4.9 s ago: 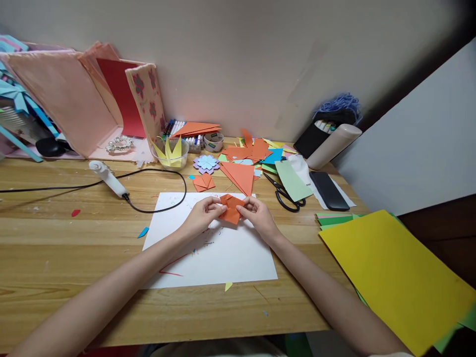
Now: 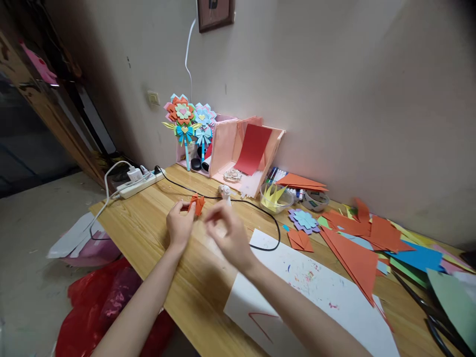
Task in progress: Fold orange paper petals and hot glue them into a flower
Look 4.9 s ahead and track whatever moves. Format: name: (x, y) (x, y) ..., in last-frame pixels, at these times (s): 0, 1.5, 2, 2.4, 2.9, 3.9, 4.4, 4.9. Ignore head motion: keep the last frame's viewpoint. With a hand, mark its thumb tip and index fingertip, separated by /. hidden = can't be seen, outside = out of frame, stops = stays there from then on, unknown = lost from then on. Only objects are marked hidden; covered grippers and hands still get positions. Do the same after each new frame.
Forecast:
folded orange paper petal: hidden (208, 209) (210, 211) (210, 211) (209, 210) (192, 201) (192, 209) (301, 240)
white hot glue gun: (225, 194) (238, 224) (240, 223) (240, 223) (238, 224) (238, 214) (225, 198) (226, 196)
right hand: (211, 228)/(211, 223) (232, 237)/(229, 240) (234, 234)/(234, 244) (233, 234)/(233, 243) (232, 235)/(235, 246) (231, 223)/(229, 226) (226, 208)/(228, 205) (319, 252)/(307, 247)

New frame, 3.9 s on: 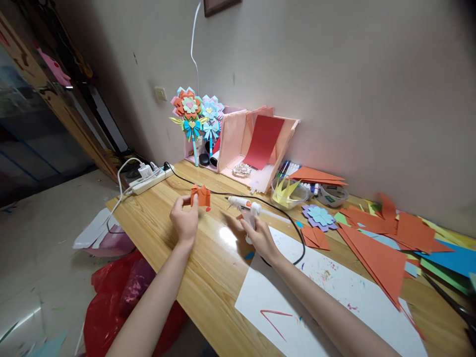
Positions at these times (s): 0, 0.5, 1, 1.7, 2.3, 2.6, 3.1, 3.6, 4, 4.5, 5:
folded orange paper petal: (201, 196) (202, 204) (317, 237) (326, 243) (330, 247) (331, 251) (329, 246) (324, 243) (313, 243) (210, 175) (220, 190)
white hot glue gun: (248, 209) (234, 192) (235, 191) (235, 191) (235, 191) (235, 191) (235, 191) (235, 191) (235, 191) (235, 191) (257, 196)
left hand: (197, 197)/(195, 199) (198, 207)/(195, 209) (310, 234)/(299, 237) (318, 246)/(306, 251) (322, 252)/(308, 256) (321, 252)/(311, 256) (333, 263)/(319, 260) (317, 247)/(310, 250) (303, 240)/(300, 242) (208, 178)/(202, 177) (216, 188)/(217, 185)
right hand: (242, 218)/(239, 221) (235, 203)/(238, 199) (338, 250)/(324, 245) (338, 254)/(333, 258) (339, 258)/(327, 254) (336, 262)/(324, 253) (333, 256)/(326, 257) (328, 255)/(318, 253) (332, 251)/(325, 250) (249, 208)/(251, 202) (253, 206)/(249, 205)

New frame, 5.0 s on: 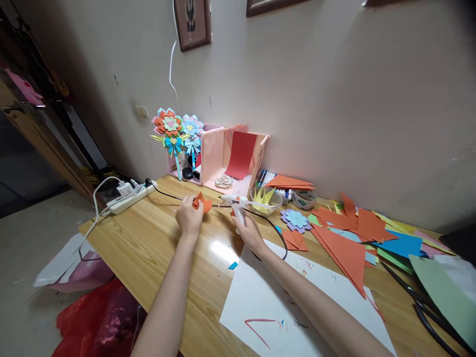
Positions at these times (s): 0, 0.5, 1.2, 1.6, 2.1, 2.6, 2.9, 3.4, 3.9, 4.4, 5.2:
folded orange paper petal: (202, 203) (216, 210) (218, 209) (219, 209) (218, 209) (218, 208) (219, 208) (219, 208) (205, 195) (235, 209) (265, 236)
white hot glue gun: (237, 206) (247, 219) (248, 218) (248, 218) (246, 219) (244, 220) (245, 220) (248, 219) (232, 204) (215, 203) (215, 203)
left hand: (199, 201)/(199, 199) (212, 206)/(215, 205) (214, 206)/(217, 205) (214, 206)/(217, 205) (214, 206)/(216, 204) (212, 205)/(215, 203) (213, 205)/(216, 204) (215, 206)/(217, 205) (200, 194)/(197, 195) (230, 205)/(230, 208) (264, 229)/(260, 233)
right hand: (234, 216)/(231, 216) (244, 231)/(240, 227) (245, 230)/(244, 233) (245, 231)/(244, 234) (244, 232)/(241, 233) (243, 235)/(237, 230) (243, 233)/(238, 230) (245, 231)/(242, 231) (228, 208)/(226, 206) unknown

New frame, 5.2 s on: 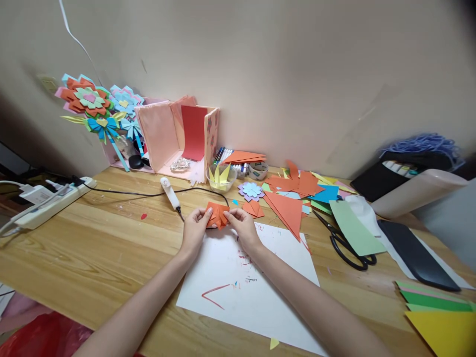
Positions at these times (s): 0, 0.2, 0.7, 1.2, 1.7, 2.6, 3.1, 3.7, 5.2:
folded orange paper petal: (217, 215) (218, 216) (219, 218) (218, 218) (220, 220) (218, 215) (218, 216) (222, 209) (279, 212)
left hand: (215, 209)/(214, 213) (216, 210)/(215, 214) (220, 213)/(224, 221) (225, 220)/(225, 224) (226, 223)/(221, 229) (220, 217)/(219, 214) (219, 217)/(218, 214) (217, 208)/(220, 213) (257, 213)/(254, 201)
right hand: (225, 212)/(227, 217) (225, 213)/(228, 218) (227, 213)/(230, 219) (226, 214)/(226, 218) (222, 216)/(224, 220) (229, 210)/(226, 217) (227, 212)/(226, 222) (233, 212)/(229, 212) (288, 214)/(292, 209)

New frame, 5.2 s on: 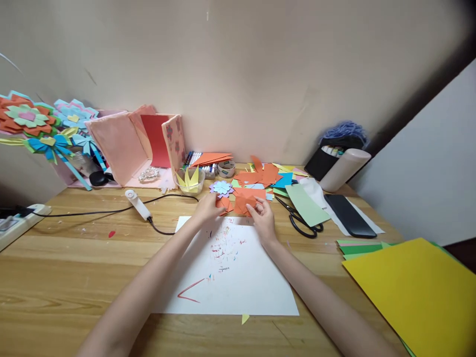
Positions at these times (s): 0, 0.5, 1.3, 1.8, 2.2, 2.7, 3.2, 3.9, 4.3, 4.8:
folded orange paper petal: (243, 205) (241, 208) (231, 218) (227, 226) (232, 220) stops
folded orange paper petal: (224, 204) (219, 202) (210, 213) (207, 213) (207, 223) (204, 220) (205, 218) (211, 222) (216, 226) (214, 227)
left hand: (226, 209)/(222, 200) (218, 204)/(217, 204) (218, 217)/(218, 213) (210, 213)/(208, 209) (210, 221)/(209, 213) (207, 219)/(208, 215) (208, 216)/(209, 215) (214, 221)/(213, 219) (219, 225)/(219, 222) (218, 226)/(217, 222)
right hand: (249, 205)/(254, 200) (245, 209)/(249, 206) (232, 219)/(237, 209) (229, 223)/(227, 214) (235, 219)/(238, 214) (233, 219)/(234, 214) (235, 217)/(236, 214) (235, 218)/(239, 211) (234, 218)/(239, 212) (231, 220)/(235, 214)

